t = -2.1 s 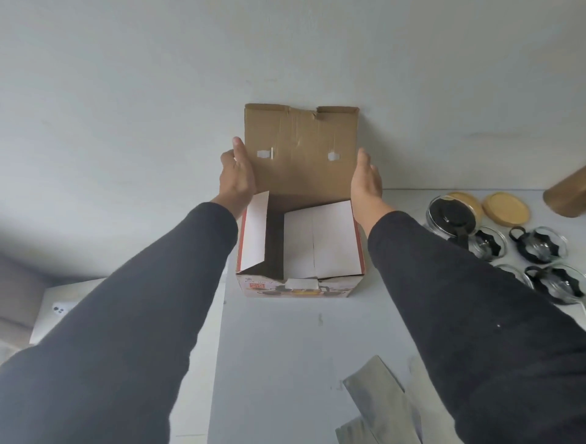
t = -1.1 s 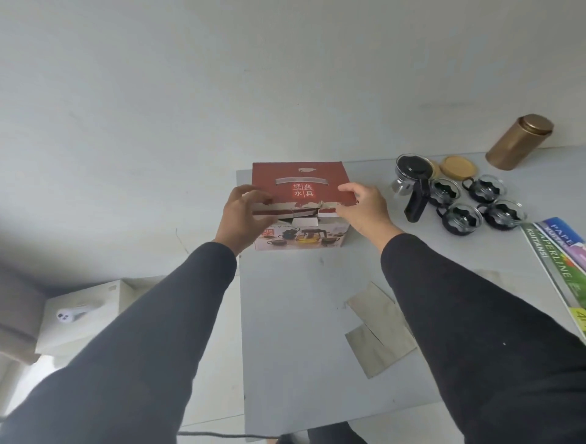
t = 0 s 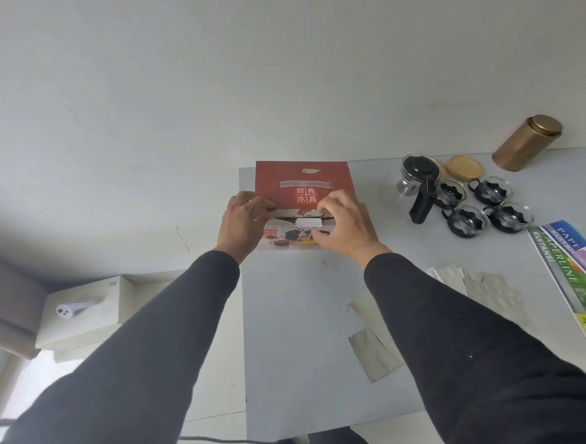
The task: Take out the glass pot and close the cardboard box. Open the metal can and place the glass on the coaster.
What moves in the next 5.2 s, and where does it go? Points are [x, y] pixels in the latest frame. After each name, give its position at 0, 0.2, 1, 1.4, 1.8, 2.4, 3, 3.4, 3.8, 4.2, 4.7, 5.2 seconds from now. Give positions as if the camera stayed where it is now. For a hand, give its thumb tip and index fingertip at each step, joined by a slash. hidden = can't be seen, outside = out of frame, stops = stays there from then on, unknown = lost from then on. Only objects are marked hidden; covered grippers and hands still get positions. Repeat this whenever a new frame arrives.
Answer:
red cardboard box: [304, 203] [305, 203] [303, 204] [306, 192] [296, 171] [290, 170] [281, 170] stops
bronze metal can lid: [545, 125] [545, 125] [545, 125] [545, 125] [545, 125] [545, 125] [545, 125] [545, 125] [548, 126] [517, 130] [510, 132] [529, 123]
left hand: [265, 211]/[270, 208] [266, 212]/[269, 208] [270, 210]/[264, 194] [269, 188]/[265, 190] [267, 163]/[261, 165] [270, 161]/[245, 163] [363, 147]/[331, 140] [465, 136]/[432, 121] [541, 141]/[511, 123] [550, 155]/[519, 132] [551, 144]/[517, 131] [551, 148]/[514, 134]
right hand: [316, 232]/[322, 216] [315, 233]/[316, 221] [314, 218]/[326, 204] [329, 204]/[359, 182] [327, 171]/[342, 161] [326, 175]/[353, 149] [410, 159]/[432, 138] [505, 151]/[520, 133] [564, 130]/[570, 122] [551, 121]/[555, 114] [534, 125]/[539, 116] [550, 118]/[556, 110]

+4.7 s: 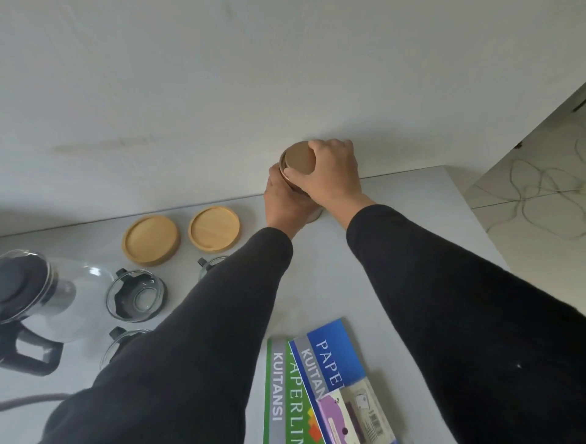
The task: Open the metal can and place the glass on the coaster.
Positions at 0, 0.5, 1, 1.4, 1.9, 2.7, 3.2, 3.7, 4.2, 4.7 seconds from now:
bronze metal can lid: [300, 159] [309, 151] [318, 242] [315, 242] [322, 239] stops
glass cup with black handle: [212, 265] [212, 265] [212, 265] [212, 265] [212, 265] [212, 265] [216, 289] [243, 298] [287, 357] [274, 410]
left hand: [329, 190]/[289, 166] [329, 197]/[287, 169] [277, 250]/[280, 226] [275, 251]/[281, 226] [247, 245]/[239, 214] [221, 407]/[161, 421] [239, 383]/[142, 402] stops
right hand: [285, 163]/[308, 141] [294, 156]/[319, 136] [304, 254]/[328, 234] [303, 253]/[325, 227] [294, 253]/[324, 221] [228, 315]/[255, 266] [193, 299]/[238, 245] [226, 291]/[257, 247] [264, 322]/[296, 273] [236, 274]/[252, 232]

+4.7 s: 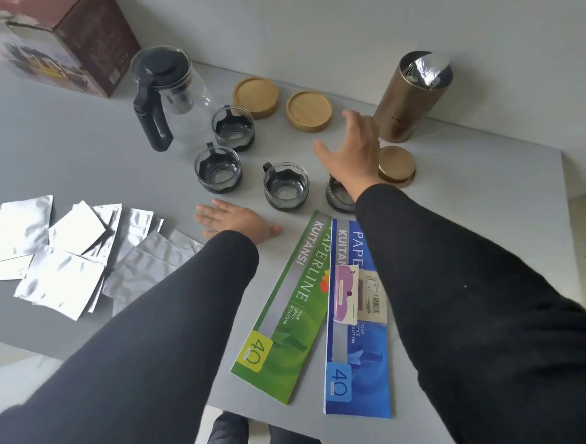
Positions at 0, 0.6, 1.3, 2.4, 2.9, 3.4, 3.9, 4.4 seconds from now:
glass cup with black handle: [342, 194] [342, 194] [342, 194] [343, 189] [333, 115] [312, 94] [313, 100] [313, 100]
round wooden coaster: [309, 110] [303, 105] [296, 145] [293, 154] stops
right hand: [317, 140]/[345, 114] [290, 117]/[319, 90] [279, 153]/[322, 124] [316, 189]/[370, 161] [307, 127]/[351, 104] [288, 107]/[324, 88] [298, 132]/[331, 104] [265, 195]/[297, 150]

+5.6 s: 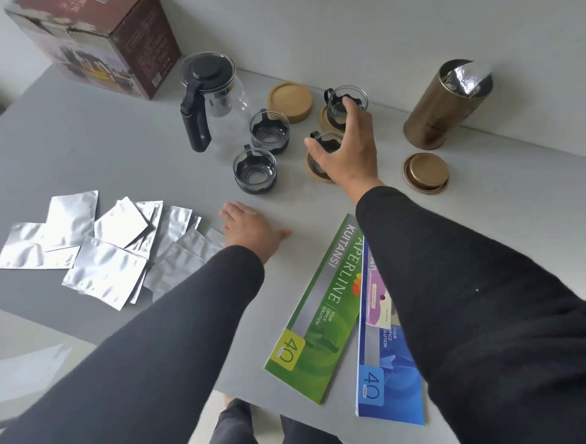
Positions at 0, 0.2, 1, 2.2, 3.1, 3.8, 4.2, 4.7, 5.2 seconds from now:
glass cup with black handle: [270, 131] [270, 131] [269, 117] [297, 215] [297, 215] [297, 215] [297, 215] [305, 212] [287, 136]
round wooden coaster: [290, 100] [290, 100] [290, 100] [290, 100] [283, 95] [266, 132] [271, 140] stops
left hand: [288, 228]/[232, 202] [257, 214]/[204, 186] [243, 212]/[199, 159] stops
right hand: [308, 138]/[345, 101] [277, 124]/[309, 90] [244, 123]/[278, 100] [277, 168]/[310, 153] [265, 97]/[304, 79] [250, 133]/[295, 112] [269, 120]/[304, 115] [268, 219]/[328, 197] [254, 141]/[304, 122]

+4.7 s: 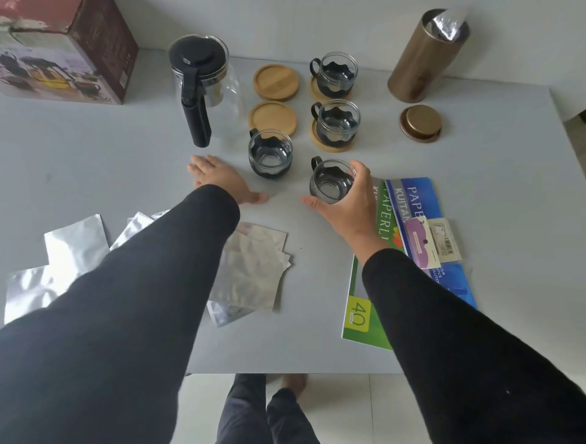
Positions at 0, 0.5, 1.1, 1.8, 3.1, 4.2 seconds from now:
glass cup with black handle: [332, 181] [306, 107] [279, 56] [279, 67] stops
glass cup with black handle: [270, 153] [270, 153] [270, 153] [270, 153] [271, 104] [272, 110]
left hand: [267, 199]/[204, 156] [265, 198]/[204, 153] [266, 198]/[204, 153] [265, 198]/[206, 148] [265, 198]/[207, 149] [213, 182]/[175, 169]
right hand: [302, 196]/[350, 162] [276, 117]/[317, 90] [256, 69]/[289, 41] [257, 76]/[292, 50] [254, 119]/[279, 76] [274, 151]/[302, 111]

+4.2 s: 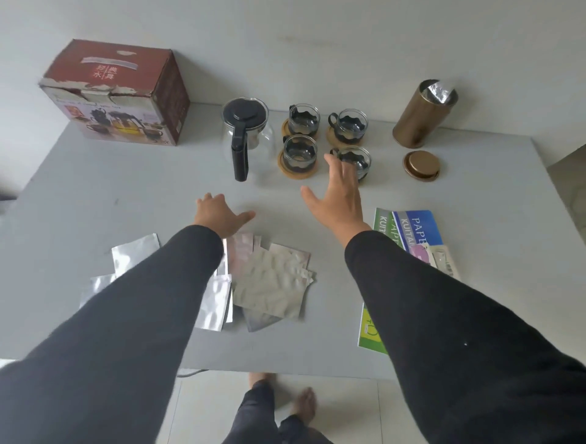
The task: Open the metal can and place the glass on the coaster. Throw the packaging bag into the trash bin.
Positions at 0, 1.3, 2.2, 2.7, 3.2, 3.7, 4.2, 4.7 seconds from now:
bunch of silver foil packaging bags: [220, 279] [213, 284] [201, 297] [196, 295] [207, 285] [223, 276] [219, 276] [223, 271]
left hand: [252, 209]/[220, 198] [207, 284]/[189, 252] [208, 306]/[180, 253] [194, 317]/[177, 254] [196, 292]/[158, 248] [219, 282]/[193, 267] [210, 280]/[193, 278] [211, 279]/[198, 247]
right hand: [304, 187]/[326, 157] [214, 290]/[258, 249] [185, 282]/[220, 266] [190, 274]/[218, 257] [201, 283]/[217, 277] [216, 279]/[228, 276] [226, 278]/[233, 266] [222, 274]/[232, 268]

